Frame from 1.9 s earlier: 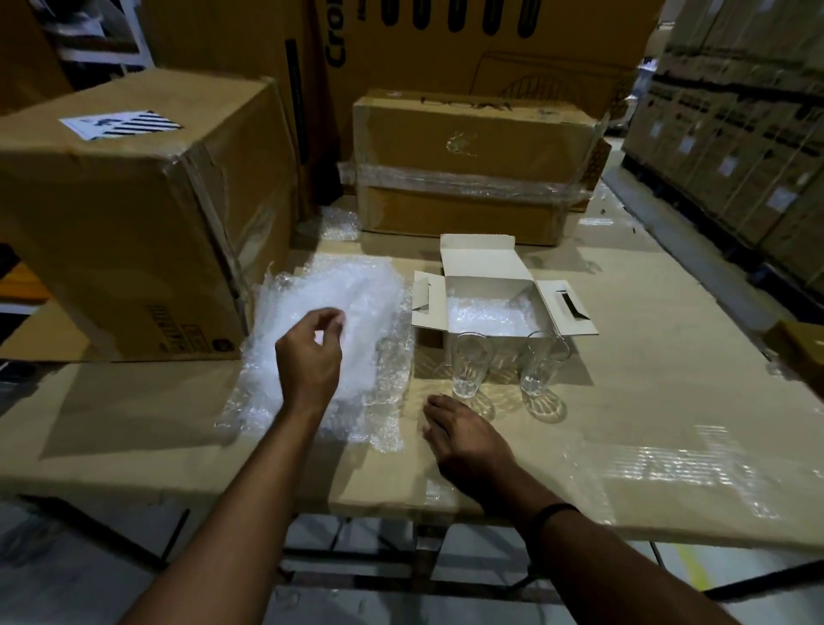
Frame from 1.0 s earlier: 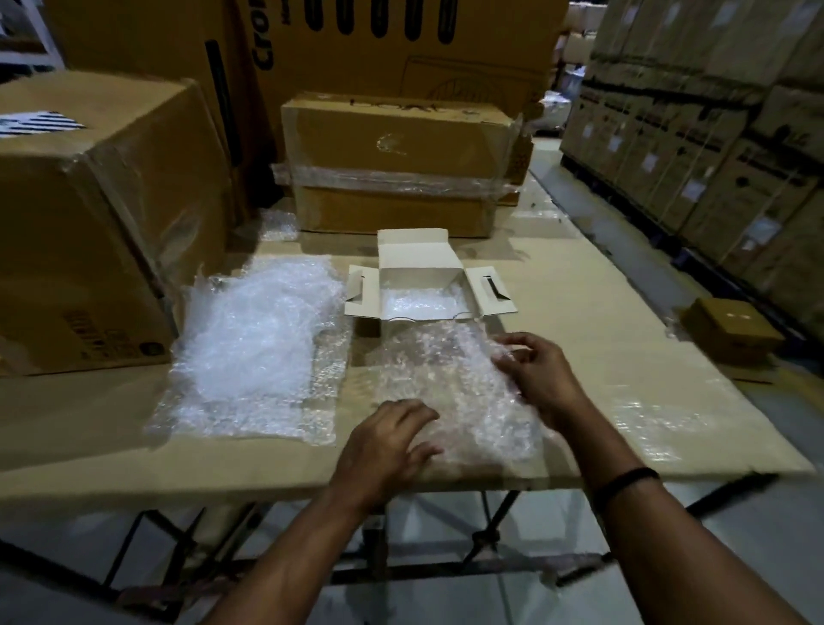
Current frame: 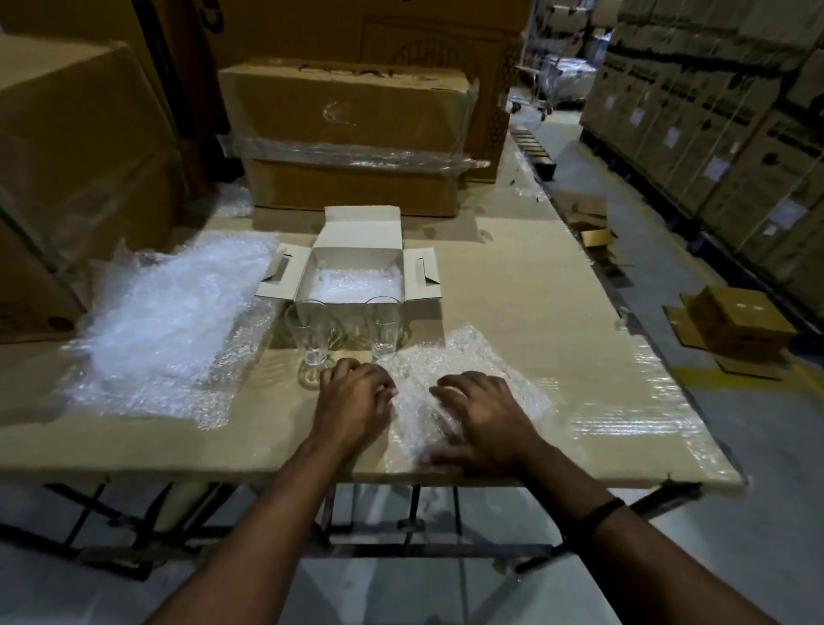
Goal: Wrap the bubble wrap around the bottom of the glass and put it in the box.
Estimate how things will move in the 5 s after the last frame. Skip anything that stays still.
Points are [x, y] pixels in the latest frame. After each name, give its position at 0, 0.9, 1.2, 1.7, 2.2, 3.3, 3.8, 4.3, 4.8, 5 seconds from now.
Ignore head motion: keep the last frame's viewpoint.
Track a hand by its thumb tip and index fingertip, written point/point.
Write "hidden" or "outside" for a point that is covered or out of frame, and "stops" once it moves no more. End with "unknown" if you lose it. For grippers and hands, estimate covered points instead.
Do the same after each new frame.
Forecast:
bubble wrap sheet: [451, 393] [481, 390] [477, 386] [467, 384] [448, 381] [282, 332] [290, 319] [298, 346] [302, 350] [296, 346]
left hand: [392, 387]/[393, 388] [445, 377]/[447, 365] [453, 407]/[447, 383] [437, 369]/[430, 361] [385, 369]/[388, 371] [312, 362]/[299, 349] [313, 361]/[299, 342] stops
right hand: [421, 450]/[432, 389] [509, 379]/[533, 328] [495, 425]/[495, 395] [503, 389]/[501, 369] [482, 383]/[457, 363] [300, 327]/[291, 329] [305, 307]/[292, 301] [316, 325]/[290, 327] [317, 327]/[288, 328] [287, 332]/[299, 294]

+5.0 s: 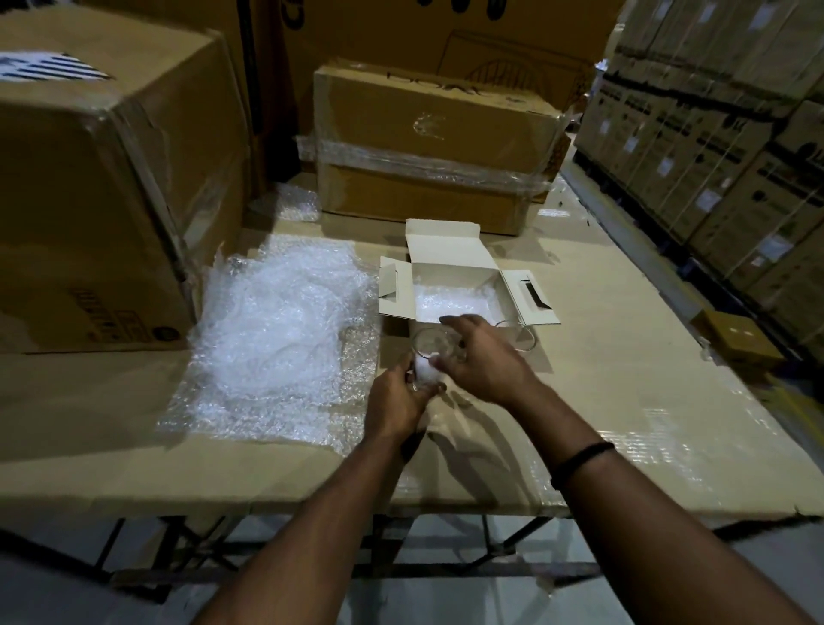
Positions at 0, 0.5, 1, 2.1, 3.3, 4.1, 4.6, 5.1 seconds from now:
bubble wrap sheet: hidden [297, 331] [296, 330] [570, 362] [571, 386] [628, 382] [631, 409] [616, 410]
left hand: [445, 383]/[430, 360] [310, 343]/[305, 315] [298, 292]/[301, 291] [536, 453]/[528, 398] [518, 382]/[484, 377] [580, 354]/[581, 344] [589, 414]/[567, 388] [582, 415]/[572, 390]
right hand: [435, 356]/[440, 316] [421, 361]/[448, 323] [423, 412]/[437, 379] [630, 394]/[646, 383] [621, 374]/[602, 366] [667, 377]/[653, 365] [693, 401]/[682, 403] [660, 390]/[648, 354]

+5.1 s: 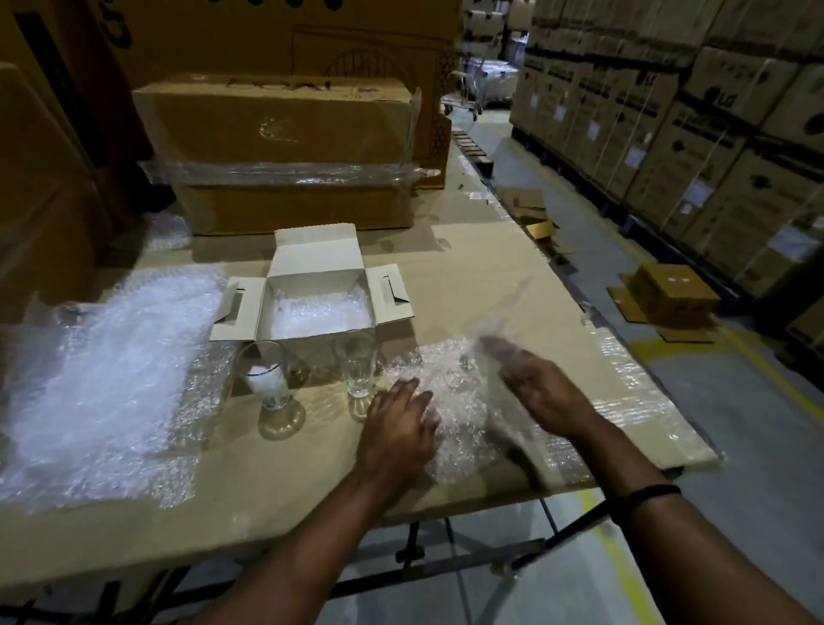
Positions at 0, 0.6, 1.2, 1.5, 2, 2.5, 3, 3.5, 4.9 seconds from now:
bubble wrap sheet: [461, 399] [435, 402] [448, 403] [449, 403] [430, 399] [431, 398] [482, 419] [459, 392] [339, 287]
left hand: [432, 410]/[429, 384] [406, 411]/[411, 362] [449, 435]/[417, 389] [444, 428]/[413, 380] [395, 413]/[393, 371] [408, 436]/[434, 378] [437, 392]/[459, 371] [435, 405]/[427, 390] [277, 404]/[228, 382]
right hand: [499, 371]/[480, 337] [462, 404]/[459, 370] [488, 410]/[516, 389] [504, 409]/[504, 395] [485, 428]/[441, 391] [469, 420]/[449, 403] [512, 410]/[482, 396] [508, 407]/[501, 406] [361, 318]/[362, 311]

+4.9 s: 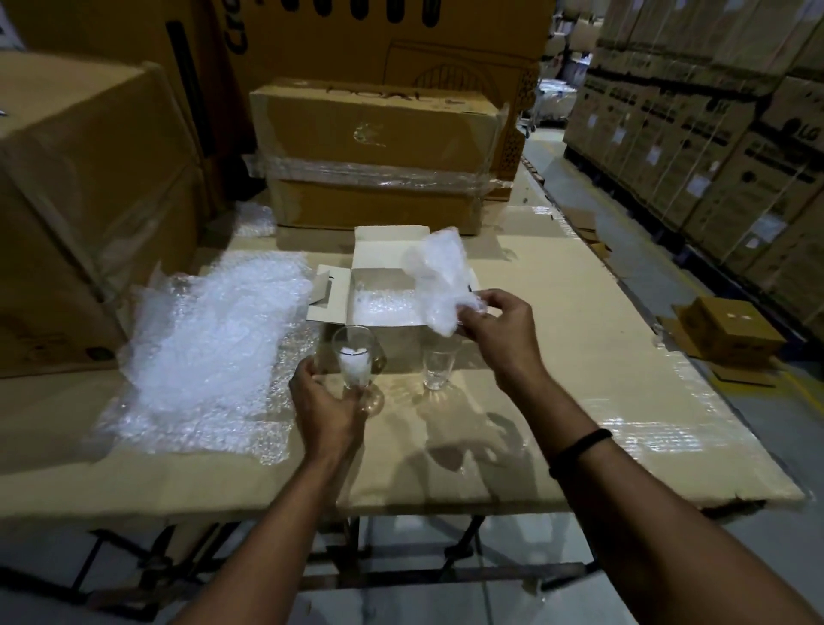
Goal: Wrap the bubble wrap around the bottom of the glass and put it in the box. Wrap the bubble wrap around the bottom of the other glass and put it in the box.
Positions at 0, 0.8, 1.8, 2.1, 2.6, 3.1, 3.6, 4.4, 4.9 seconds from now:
clear footed drinking glass: [355, 365] [351, 366] [359, 358] [356, 360] [349, 354] [380, 290] [369, 310] [372, 302] [372, 302]
bubble wrap sheet: [355, 366] [351, 371] [354, 370] [353, 371] [345, 368] [378, 302] [369, 319] [372, 312] [372, 312]
bubble wrap sheet: [442, 281] [348, 325] [355, 342] [352, 351] [352, 344] [382, 278] [369, 298] [373, 293] [373, 293]
left hand: [364, 385]/[322, 359] [362, 381]/[350, 354] [364, 379]/[350, 354] [363, 377]/[349, 351] [361, 378]/[348, 351] [365, 356]/[351, 315] [367, 344]/[356, 343] [288, 335]/[287, 317] [214, 345]/[227, 345]
right hand: [458, 312]/[461, 305] [361, 347]/[364, 357] [371, 334]/[348, 318] [366, 352]/[349, 340] [330, 361]/[356, 341] [374, 276]/[393, 279] [361, 291]/[380, 299] [388, 365]/[395, 318] [352, 357]/[370, 312]

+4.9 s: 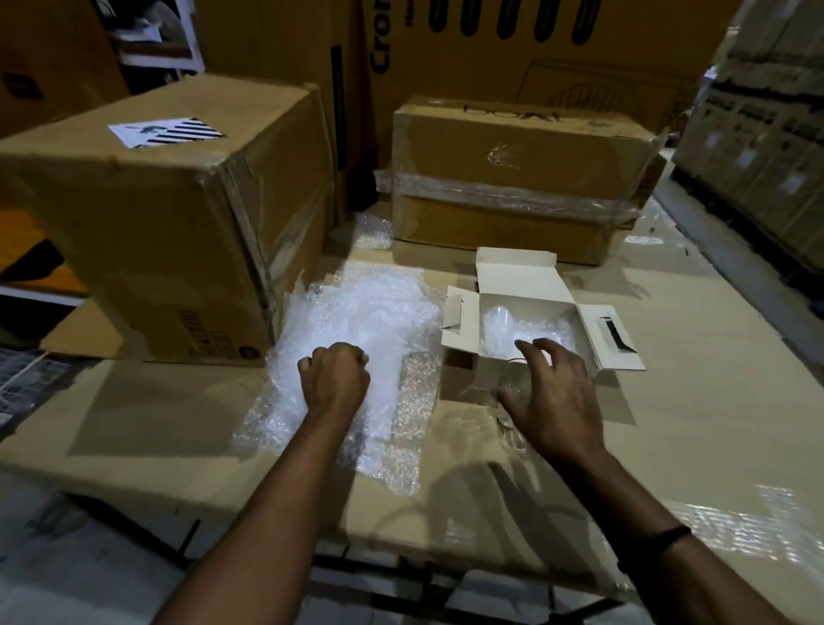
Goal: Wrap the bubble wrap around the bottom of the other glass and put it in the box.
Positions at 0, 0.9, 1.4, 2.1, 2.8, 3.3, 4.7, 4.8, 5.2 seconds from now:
bubble wrap sheet: [360, 361] [360, 361] [369, 358] [447, 424] [676, 514] [662, 479] [613, 473] [610, 474] [618, 472]
left hand: [352, 359]/[360, 360] [373, 345]/[383, 324] [386, 335]/[395, 331] [383, 422]/[405, 414] [621, 535]/[630, 502] [654, 482]/[646, 443] [564, 460]/[575, 439] [570, 451]/[578, 423] [606, 486]/[597, 453]
right hand: [497, 396]/[519, 349] [409, 418]/[420, 400] [412, 421]/[422, 400] [474, 381]/[446, 393] [703, 435]/[674, 430] [722, 438]/[740, 405] [649, 445]/[634, 419] [643, 471]/[635, 439] [665, 478]/[698, 462]

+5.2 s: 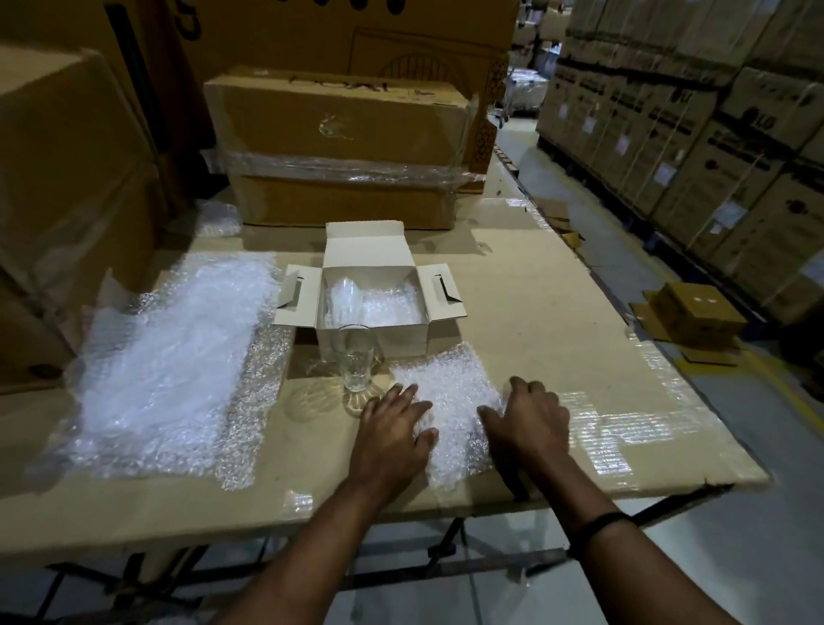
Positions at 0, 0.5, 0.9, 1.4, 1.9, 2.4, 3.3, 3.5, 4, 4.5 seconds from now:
bubble wrap sheet: [451, 410] [450, 394] [438, 389] [442, 372] [395, 301] [346, 329] [346, 351] [349, 365] stops
left hand: [434, 424]/[429, 397] [426, 415]/[423, 382] [425, 416]/[433, 397] [361, 408]/[354, 388] [369, 382]/[352, 361] [369, 381]/[353, 362] [366, 372]/[352, 351] [366, 375]/[354, 356] [304, 387]/[299, 341] [220, 343]/[218, 321]
right hand: [483, 405]/[511, 386] [498, 382]/[474, 367] [451, 390]/[458, 391] [458, 370]/[462, 368] [407, 344]/[409, 325] [375, 347]/[356, 346] [370, 351]/[339, 332] [377, 364]/[351, 352] [369, 343]/[349, 326] [255, 404]/[279, 364]

